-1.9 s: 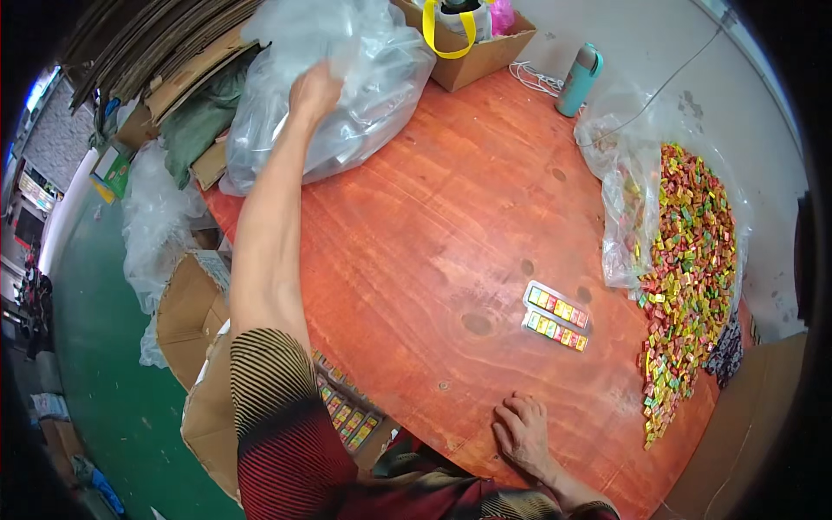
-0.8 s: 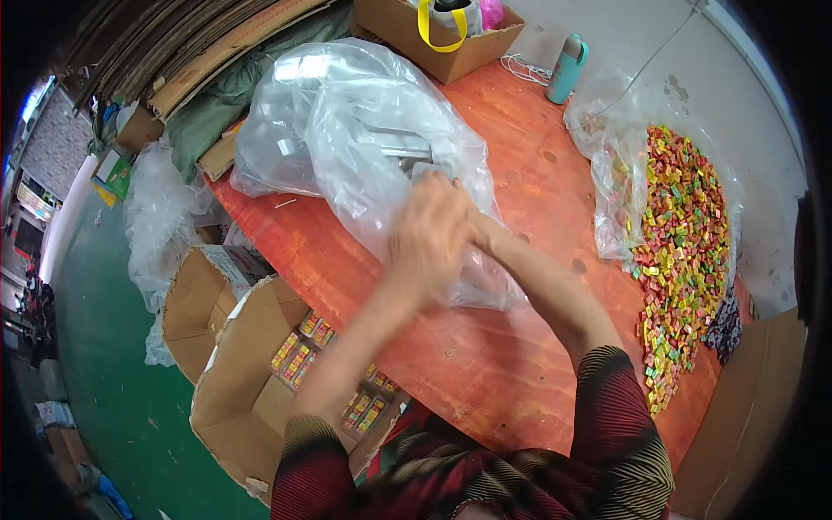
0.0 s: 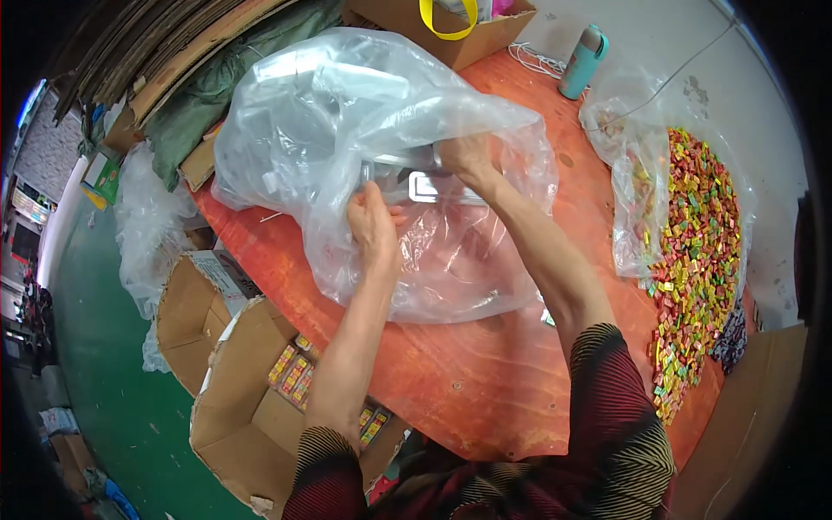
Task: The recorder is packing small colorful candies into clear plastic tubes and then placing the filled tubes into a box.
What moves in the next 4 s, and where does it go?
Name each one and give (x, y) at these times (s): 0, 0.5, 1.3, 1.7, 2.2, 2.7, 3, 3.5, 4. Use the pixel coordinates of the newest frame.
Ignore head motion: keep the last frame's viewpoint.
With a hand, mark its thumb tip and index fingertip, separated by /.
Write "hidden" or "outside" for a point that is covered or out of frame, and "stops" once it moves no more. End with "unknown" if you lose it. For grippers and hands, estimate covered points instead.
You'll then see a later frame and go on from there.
stack of clear plastic trays: hidden hidden (390, 185) (402, 221) (468, 251) (633, 401) (627, 409) stops
thick stack of clear plastic trays: hidden hidden hidden hidden hidden (442, 190) (442, 190) (436, 192) (415, 206)
left hand: (376, 182)/(377, 191) (345, 178)/(329, 179) (357, 146)/(368, 141) (367, 174)/(383, 169) (424, 235)/(439, 220) (627, 383)/(629, 371) (511, 218)/(510, 189) (433, 222)/(428, 177) (413, 214)/(396, 176)
right hand: (438, 130)/(440, 116) (431, 114)/(428, 103) (410, 140)/(408, 132) (390, 198)/(401, 175) (470, 256)/(491, 200) (630, 395)/(647, 371) (676, 370)/(684, 349) (499, 155)/(493, 136) (468, 158)/(470, 148)

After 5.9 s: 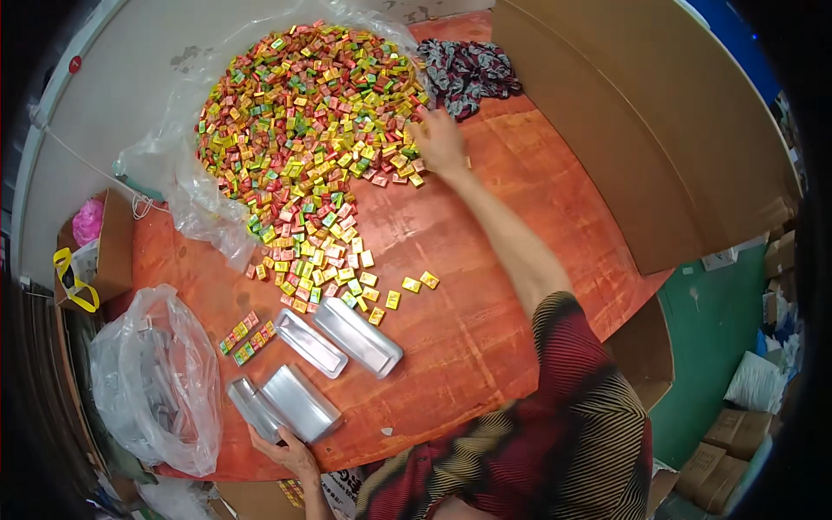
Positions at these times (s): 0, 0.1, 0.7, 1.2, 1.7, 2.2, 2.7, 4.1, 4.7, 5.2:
stack of clear plastic trays: (358, 337) (358, 337) (358, 337) (358, 337) (358, 337) (358, 337) (403, 332) (397, 385) (411, 356) (396, 346)
left hand: (280, 432)/(252, 427) (281, 431)/(252, 426) (288, 431)/(256, 425) (290, 430)/(258, 423) (291, 423)/(260, 418) (288, 409)/(258, 406) (375, 427)/(355, 405) (406, 360)/(396, 329) (409, 336)/(408, 318) (394, 323)/(389, 305)
right hand: (407, 129)/(420, 123) (421, 133)/(435, 117) (375, 136)/(385, 118) (373, 141)/(382, 121) (414, 210)/(424, 179) (388, 276)/(387, 241) (441, 332)/(430, 311) (437, 362)/(446, 367) (437, 357)/(441, 358) (420, 339)/(424, 325)

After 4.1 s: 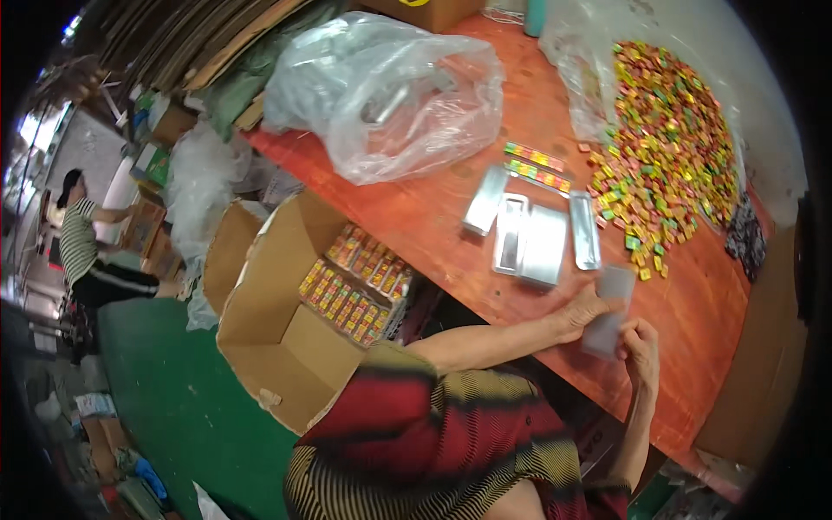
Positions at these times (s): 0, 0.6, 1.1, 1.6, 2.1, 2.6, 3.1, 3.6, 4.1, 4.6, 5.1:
stack of clear plastic trays: (607, 311) (619, 307) (619, 292) (626, 304) (620, 297) (635, 307) (649, 312) (656, 313) (662, 303) (653, 298) (631, 311)
dark patterned cloth: (745, 238) (745, 238) (745, 238) (745, 238) (745, 238) (745, 238) (745, 238) (739, 221) (742, 221) stops
single clear plastic tray: hidden hidden hidden hidden (679, 296) (707, 293) stops
left hand: (624, 304)/(622, 284) (618, 298)/(614, 290) (616, 281)/(612, 270) (621, 289)/(620, 291) (622, 285)/(619, 279) (629, 287)/(628, 292) (649, 300)/(648, 302) (648, 310)/(643, 318) (650, 298)/(651, 311) (653, 290)/(647, 273) (631, 296)/(628, 285)
right hand: (624, 329)/(622, 338) (622, 327)/(616, 331) (632, 305)/(635, 302) (626, 317)/(622, 326) (678, 304)/(682, 305) (635, 324)/(630, 331) (728, 296)/(732, 299) (723, 228)/(723, 225) (728, 245)/(729, 241) (646, 318)/(644, 321) (635, 319)/(626, 329)

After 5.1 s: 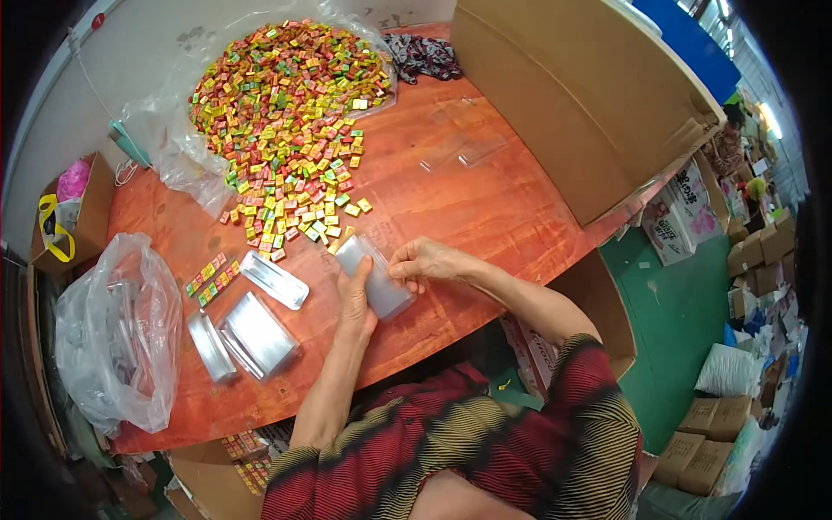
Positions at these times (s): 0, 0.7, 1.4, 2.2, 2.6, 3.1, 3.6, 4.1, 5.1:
stack of clear plastic trays: (376, 277) (360, 283) (352, 289) (352, 295) (368, 268) (360, 283) (373, 282) stops
single clear plastic tray: hidden hidden hidden hidden hidden hidden hidden (394, 262) (418, 129)
left hand: (370, 260)/(365, 250) (350, 267)/(356, 260) (340, 272)/(350, 267) (338, 281)/(351, 275) (363, 254)/(359, 244) (352, 265)/(368, 260) (365, 266)/(367, 258) (372, 263)/(373, 255) (376, 262)/(379, 258)
right hand: (391, 271)/(397, 283) (547, 124)/(548, 97) (549, 122)/(550, 97) (544, 132)/(536, 108) (417, 230)/(419, 229) (378, 286)/(387, 294) (435, 220)/(439, 220) (418, 268)/(431, 273) (429, 168)/(442, 169)

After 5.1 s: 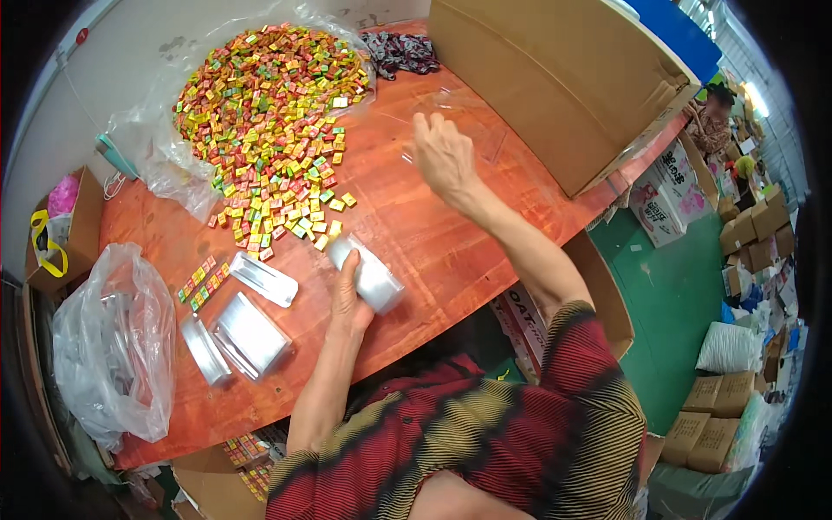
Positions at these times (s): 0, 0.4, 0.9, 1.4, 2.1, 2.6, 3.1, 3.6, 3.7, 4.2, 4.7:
left hand: (362, 254)/(365, 251) (355, 256)/(359, 249) (345, 253)/(356, 250) (359, 255)/(363, 249) (352, 253)/(356, 249) (361, 256)/(362, 253) (355, 255)/(353, 248) (360, 257)/(359, 251) (360, 255)/(358, 248) (354, 257)/(360, 254) (346, 253)/(342, 249)
right hand: (409, 158)/(421, 158) (380, 273)/(386, 280) (435, 186)/(439, 187) (397, 275)/(404, 284) (383, 284)/(392, 291) (454, 171)/(461, 176) (378, 284)/(385, 289) (430, 157)/(439, 162) (412, 183)/(421, 181) (387, 264)/(394, 271) (366, 269)/(373, 269)

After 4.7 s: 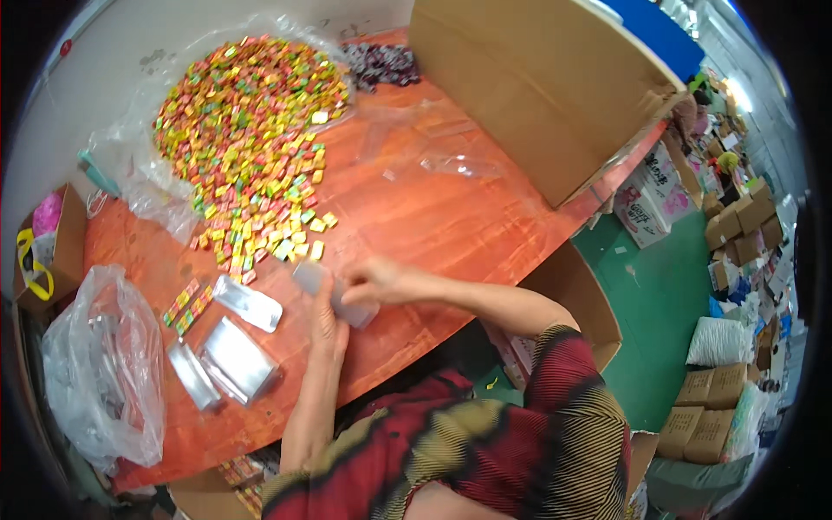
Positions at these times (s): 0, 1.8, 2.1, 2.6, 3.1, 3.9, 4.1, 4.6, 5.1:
stack of clear plastic trays: (335, 294) (360, 297) (355, 295) (369, 300) (365, 291) (360, 293) stops
single clear plastic tray: hidden (369, 299) (418, 215) stops
left hand: (330, 276)/(325, 270) (352, 277)/(347, 273) (352, 274)/(353, 274) (362, 281)/(363, 275) (372, 270)/(361, 269) (360, 276)/(353, 271) stops
right hand: (351, 292)/(357, 291) (378, 301)/(386, 306) (427, 230)/(436, 227) (392, 299)/(400, 303) (387, 303)/(395, 301) (397, 261)/(398, 253) (377, 300)/(384, 304) (405, 196)/(409, 185) (382, 270)/(394, 275)

